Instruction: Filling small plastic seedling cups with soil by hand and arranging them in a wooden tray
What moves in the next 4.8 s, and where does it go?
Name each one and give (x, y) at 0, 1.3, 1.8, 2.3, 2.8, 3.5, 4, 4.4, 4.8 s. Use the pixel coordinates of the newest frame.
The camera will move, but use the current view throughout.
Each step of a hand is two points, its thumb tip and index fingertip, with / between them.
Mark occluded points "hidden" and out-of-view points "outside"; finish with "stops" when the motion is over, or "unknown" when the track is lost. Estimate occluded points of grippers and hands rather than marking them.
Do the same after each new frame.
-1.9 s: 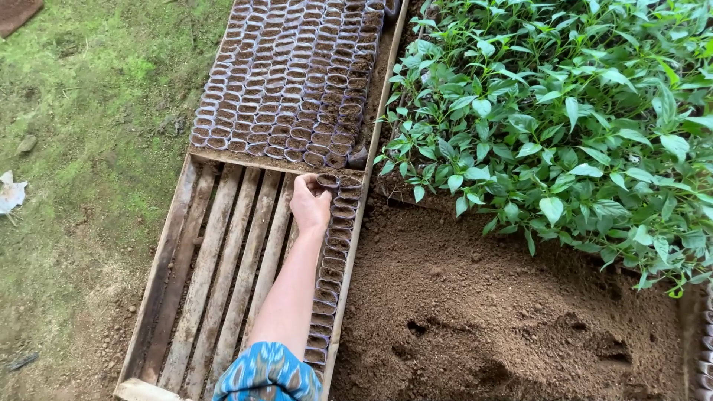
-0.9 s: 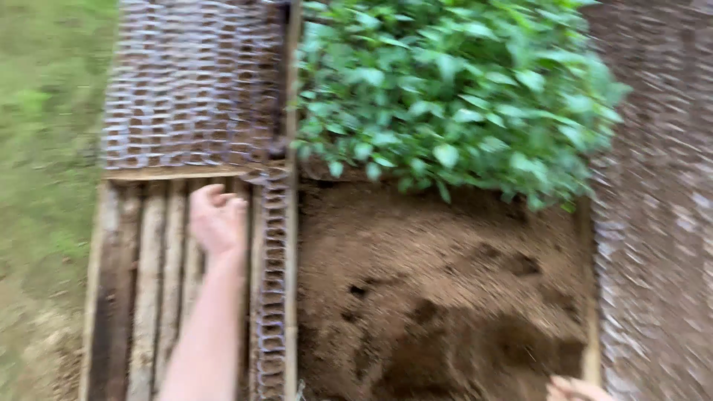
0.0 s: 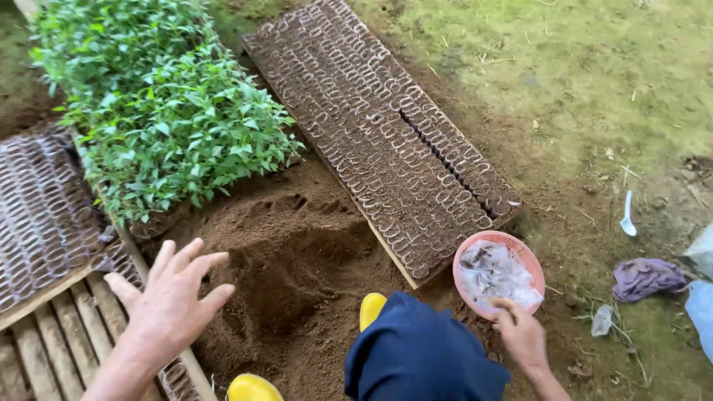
small clear plastic seedling cup: hidden (379, 198) (190, 270) (200, 252) (196, 266) (206, 262) (201, 261) (202, 267) (199, 261)
bunch of flat clear plastic sleeves: (497, 292) (392, 199) (209, 273) (239, 249) hidden hidden hidden hidden hidden
left hand: (232, 286)/(228, 256) (276, 302)/(266, 257) (201, 276)/(204, 265) (187, 260)/(192, 259) (181, 280)/(186, 277) (204, 266)/(203, 269) (196, 267)/(193, 269) (203, 265)/(198, 269) (200, 262)/(198, 265)
right hand: (500, 310)/(491, 300) (370, 196)/(361, 183) (193, 272)/(192, 271) (259, 248)/(250, 239) (474, 246)/(475, 241) (222, 277)/(190, 240) (218, 267)/(197, 247) (215, 272)/(203, 267) (211, 276)/(199, 269)

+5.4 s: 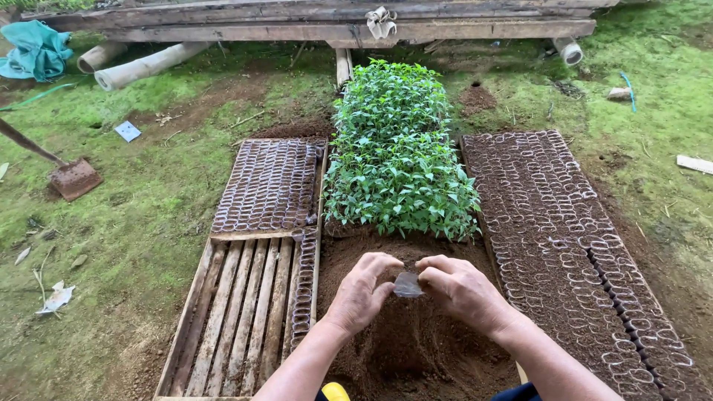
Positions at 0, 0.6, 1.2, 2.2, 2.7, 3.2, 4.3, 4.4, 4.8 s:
small clear plastic seedling cup: (408, 284) (414, 303) (418, 297) (395, 287) (397, 289) (392, 287) (390, 294) stops
left hand: (393, 289)/(401, 266) (411, 303)/(409, 302) (410, 300)/(405, 304) (386, 289)/(387, 295) (385, 293)/(390, 295) (380, 292)/(385, 294) (378, 299)/(384, 300) stops
right hand: (424, 288)/(417, 279) (417, 296)/(416, 291) (425, 293)/(424, 289) (489, 357)/(490, 320) (442, 339)/(450, 324) (452, 312)/(439, 298) outside/(482, 398) outside/(476, 394) (475, 360)/(474, 361)

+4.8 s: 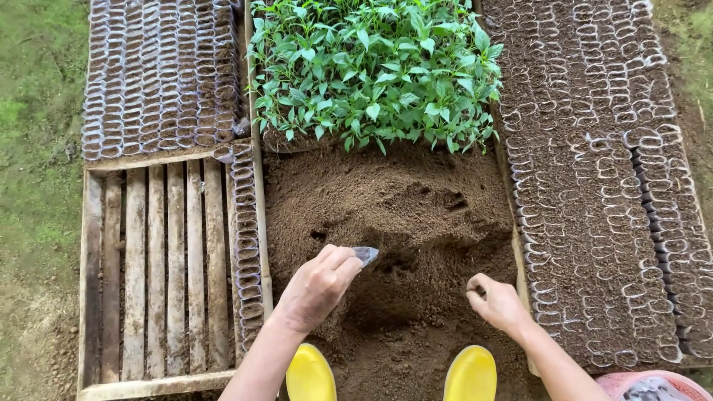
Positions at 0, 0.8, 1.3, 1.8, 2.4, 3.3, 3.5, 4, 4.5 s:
small clear plastic seedling cup: (365, 255) (365, 257) (362, 257) (361, 259) (360, 259) (354, 263) (359, 260) (357, 261) (344, 257)
right hand: (469, 295)/(467, 292) (467, 283)/(467, 287) (461, 311)/(453, 300) (439, 290)/(433, 274) (444, 284)/(440, 285) (425, 274)/(409, 281) (431, 245)/(410, 246) (409, 232)/(405, 234) (351, 257)/(343, 248)

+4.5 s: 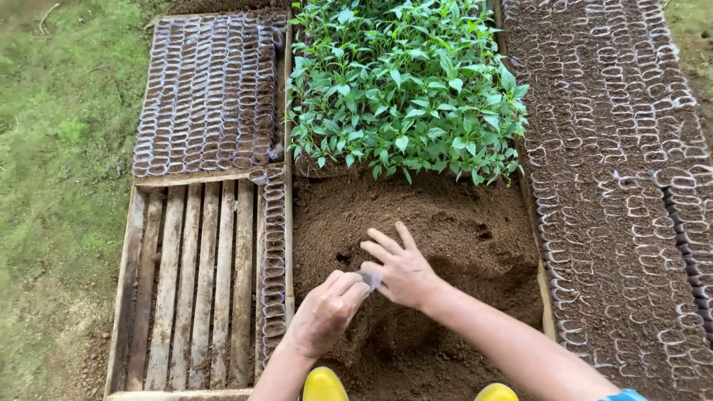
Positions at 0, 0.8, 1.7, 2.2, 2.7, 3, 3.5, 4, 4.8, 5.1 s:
small clear plastic seedling cup: (369, 280) (377, 277) (412, 257) (404, 252) stops
left hand: (362, 289)/(367, 287) (362, 286)/(371, 287) (404, 260)/(402, 266) (400, 267)/(397, 271) (400, 265)/(400, 268) (398, 258)/(401, 260) (395, 254)/(396, 260) stops
right hand: (374, 279)/(366, 271) (443, 273)/(421, 262) (449, 234)/(441, 229) (417, 229)/(410, 228) (420, 265)/(407, 257) (420, 243)/(415, 248) (430, 262)/(429, 225) (444, 242)/(438, 235) (427, 267)/(416, 230) (444, 266)/(437, 246)

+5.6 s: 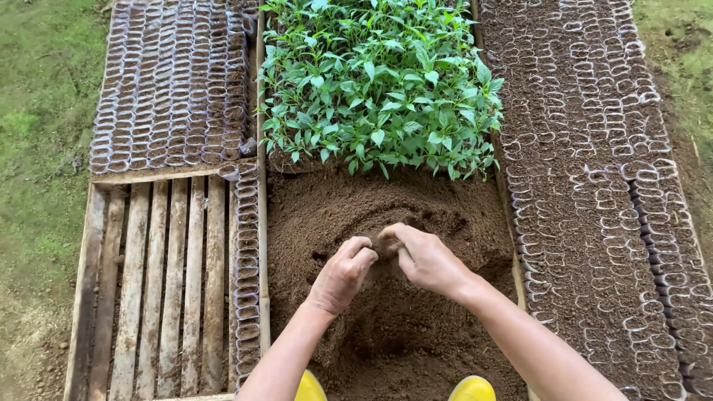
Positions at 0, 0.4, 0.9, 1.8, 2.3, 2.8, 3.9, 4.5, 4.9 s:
small clear plastic seedling cup: (377, 252) (376, 265) (375, 261) (374, 274) (369, 267) (372, 267) (381, 271) (381, 274) (379, 277)
left hand: (374, 256)/(373, 259) (375, 258)/(374, 256) (384, 278)/(385, 250) (387, 292)/(387, 272) (377, 284)/(383, 255) (385, 277)/(384, 254) (391, 289)/(394, 256) (388, 296)/(392, 273) (389, 297)/(395, 275)
right hand: (403, 254)/(381, 238) (387, 269)/(384, 257) (393, 270)/(381, 258) (392, 277)/(381, 272) (418, 247)/(409, 220) (415, 264)/(408, 249) (417, 270)/(377, 262) (415, 271)/(379, 259) (401, 290)/(390, 279)

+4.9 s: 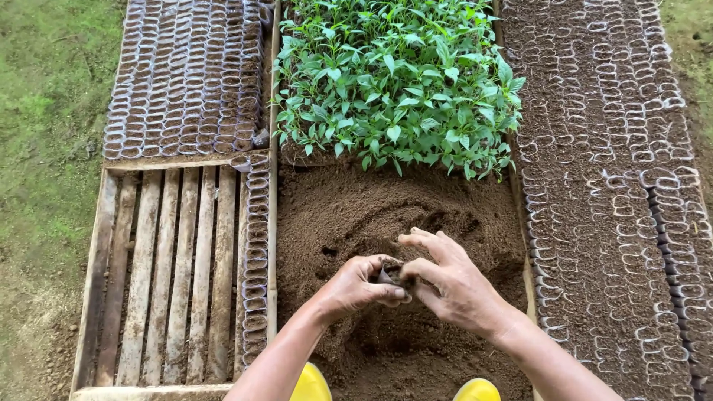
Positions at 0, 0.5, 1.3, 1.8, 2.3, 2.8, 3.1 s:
small clear plastic seedling cup: (392, 275) (393, 281) (392, 283) (394, 286) (393, 279) (398, 284) (398, 290)
left hand: (401, 296)/(407, 274) (399, 306)/(406, 288) (402, 301)/(406, 286) (380, 277)/(406, 259) (386, 290)/(394, 263) (398, 286)/(416, 268) (401, 297)/(418, 268)
right hand: (414, 289)/(403, 277) (407, 297)/(397, 286) (408, 294)/(403, 282) (411, 291)/(403, 293) (431, 283)/(398, 261) (415, 296)/(409, 287) (415, 301)/(409, 292)

